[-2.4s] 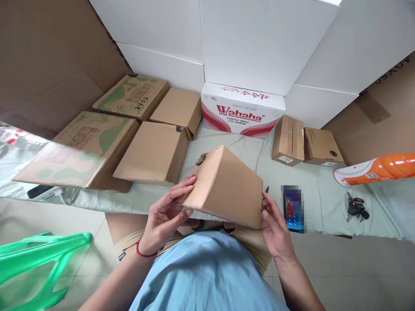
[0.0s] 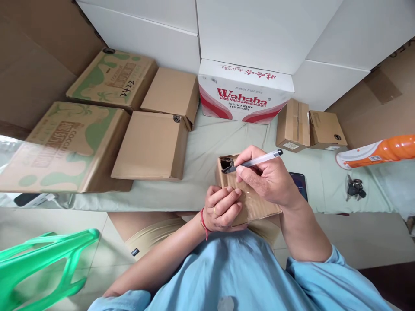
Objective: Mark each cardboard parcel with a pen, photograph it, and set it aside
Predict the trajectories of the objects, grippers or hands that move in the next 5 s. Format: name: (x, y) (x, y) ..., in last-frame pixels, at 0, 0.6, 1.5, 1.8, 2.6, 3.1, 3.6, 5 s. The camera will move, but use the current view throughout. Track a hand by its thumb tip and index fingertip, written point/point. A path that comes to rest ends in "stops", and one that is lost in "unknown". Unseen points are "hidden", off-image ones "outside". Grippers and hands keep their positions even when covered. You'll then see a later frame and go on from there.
small cardboard box with a large corner hole: (248, 190) (247, 190) (247, 190) (247, 190) (238, 185) (241, 170) (260, 126) hidden
pen with black cap: (254, 162) (259, 156) (256, 155) (260, 157) (291, 170) (276, 178) stops
black smartphone: (299, 187) (299, 187) (299, 187) (299, 187) (297, 189) (296, 190) (295, 190) (290, 152)
left hand: (248, 223)/(241, 213) (248, 225)/(240, 211) (247, 223)/(240, 211) (246, 225)/(241, 210) (236, 216)/(233, 207) (238, 197)/(245, 200) (248, 153)/(258, 152) unknown
right hand: (237, 168)/(237, 171) (244, 161)/(245, 164) (240, 160)/(241, 159) (244, 162)/(244, 162) (283, 170)/(279, 166) (288, 187)/(305, 177) (286, 190)/(303, 189) (260, 157)/(293, 147)

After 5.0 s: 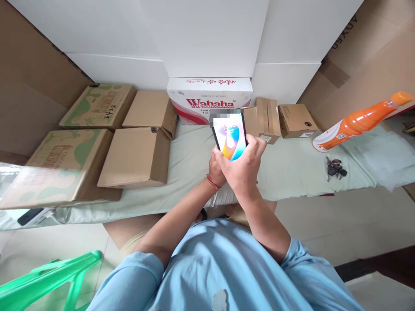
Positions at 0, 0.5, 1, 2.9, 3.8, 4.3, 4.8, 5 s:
small cardboard box with a large corner hole: hidden (227, 140) (227, 147) (300, 112) (295, 112) stops
taped cardboard box with a small dark corner hole: (135, 157) (135, 157) (135, 157) (135, 157) (140, 157) (185, 184) (196, 176) (204, 174)
black smartphone: (230, 136) (288, 173) (275, 178) stops
right hand: (217, 148)/(242, 134) (277, 176)/(295, 170) (257, 173)/(267, 164) (327, 124)/(321, 125) (275, 172)/(276, 172) (237, 178)/(235, 176) (226, 178)/(219, 178) (237, 175)/(230, 177)

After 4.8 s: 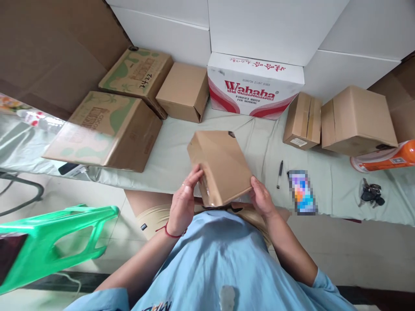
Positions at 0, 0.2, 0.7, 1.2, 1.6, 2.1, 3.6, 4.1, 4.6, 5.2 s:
taped cardboard box with a small dark corner hole: (220, 168) (229, 168) (225, 168) (234, 169) (238, 168) (234, 172) (240, 145) (243, 159) (241, 178) (243, 163)
left hand: (190, 185)/(203, 173) (222, 199)/(223, 175) (213, 186)/(207, 173) (210, 190)/(208, 180) (194, 180)/(208, 175) (195, 188)/(207, 169) (215, 185)/(212, 165) (201, 181)/(211, 170) (225, 216)/(229, 178) (219, 171)/(216, 154)
right hand: (252, 178)/(241, 174) (261, 175)/(251, 176) (254, 195)/(248, 177) (244, 217)/(242, 191) (266, 190)/(271, 167) (268, 212)/(268, 177) (261, 201)/(271, 173) (269, 190)/(277, 170) (279, 184)/(273, 173) (280, 188)/(269, 168)

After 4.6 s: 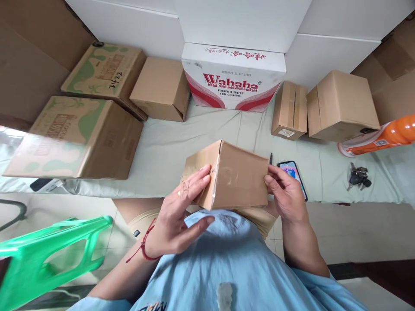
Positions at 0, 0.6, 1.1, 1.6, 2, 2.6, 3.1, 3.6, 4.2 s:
taped cardboard box with a small dark corner hole: (226, 176) (227, 160) (219, 178) stops
pen with black cap: (271, 160) (271, 160) (271, 160) (269, 162) (279, 151) (242, 146) (239, 145) (238, 146) (241, 148)
left hand: (210, 217)/(208, 179) (201, 172)/(198, 153) (198, 168)/(192, 157) (233, 174)/(238, 161) (235, 174)/(238, 157) (236, 173)/(237, 153) (236, 172)/(236, 153) (234, 171)/(230, 148) (233, 169)/(230, 148)
right hand: (266, 178)/(261, 167) (266, 182)/(256, 162) (252, 168)/(250, 155) (268, 167)/(271, 159) (276, 161)/(275, 153) (237, 138)/(239, 137) (238, 140)/(236, 141) (237, 139)/(236, 142) (240, 143)/(238, 146)

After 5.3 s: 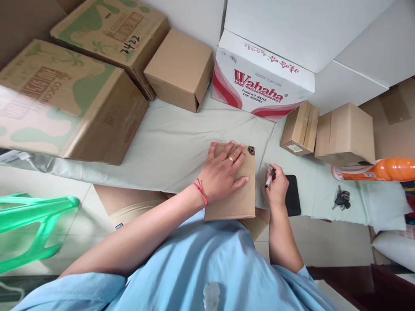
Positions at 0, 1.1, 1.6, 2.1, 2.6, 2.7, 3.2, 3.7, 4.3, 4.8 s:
taped cardboard box with a small dark corner hole: (230, 181) (237, 181) (235, 181) (233, 183) (231, 182) (235, 182) (235, 181) (231, 183) (289, 162) (323, 129)
black smartphone: (292, 195) (286, 190) (275, 184) (268, 172) (260, 171) (270, 170) (288, 192) (288, 196) stops
left hand: (246, 177)/(246, 156) (239, 203)/(247, 193) (239, 201)/(246, 194) stops
right hand: (268, 170)/(268, 165) (275, 199)/(291, 197) (267, 196)/(281, 187) (252, 186)/(280, 172) (242, 184)/(273, 169) (254, 184)/(283, 171) (276, 197)/(294, 197) (243, 211)/(240, 189) (297, 192)/(289, 184) (331, 151)/(329, 154)

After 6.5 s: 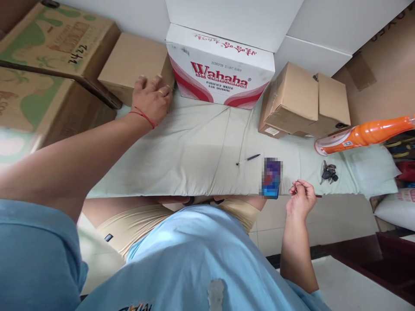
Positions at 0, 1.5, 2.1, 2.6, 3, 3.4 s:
plain brown cardboard box: (137, 70) (194, 149) (198, 153) (200, 156) (206, 155) (197, 155)
left hand: (172, 97)/(174, 94) (173, 191)/(177, 172) (176, 176)/(178, 174) (172, 168)/(188, 171) (171, 172)/(188, 172) (175, 183)/(177, 174)
right hand: (297, 183)/(299, 182) (226, 173)/(222, 163) (222, 187)/(221, 168) (224, 197)/(230, 166) (223, 197)/(227, 174) (223, 197)/(226, 164)

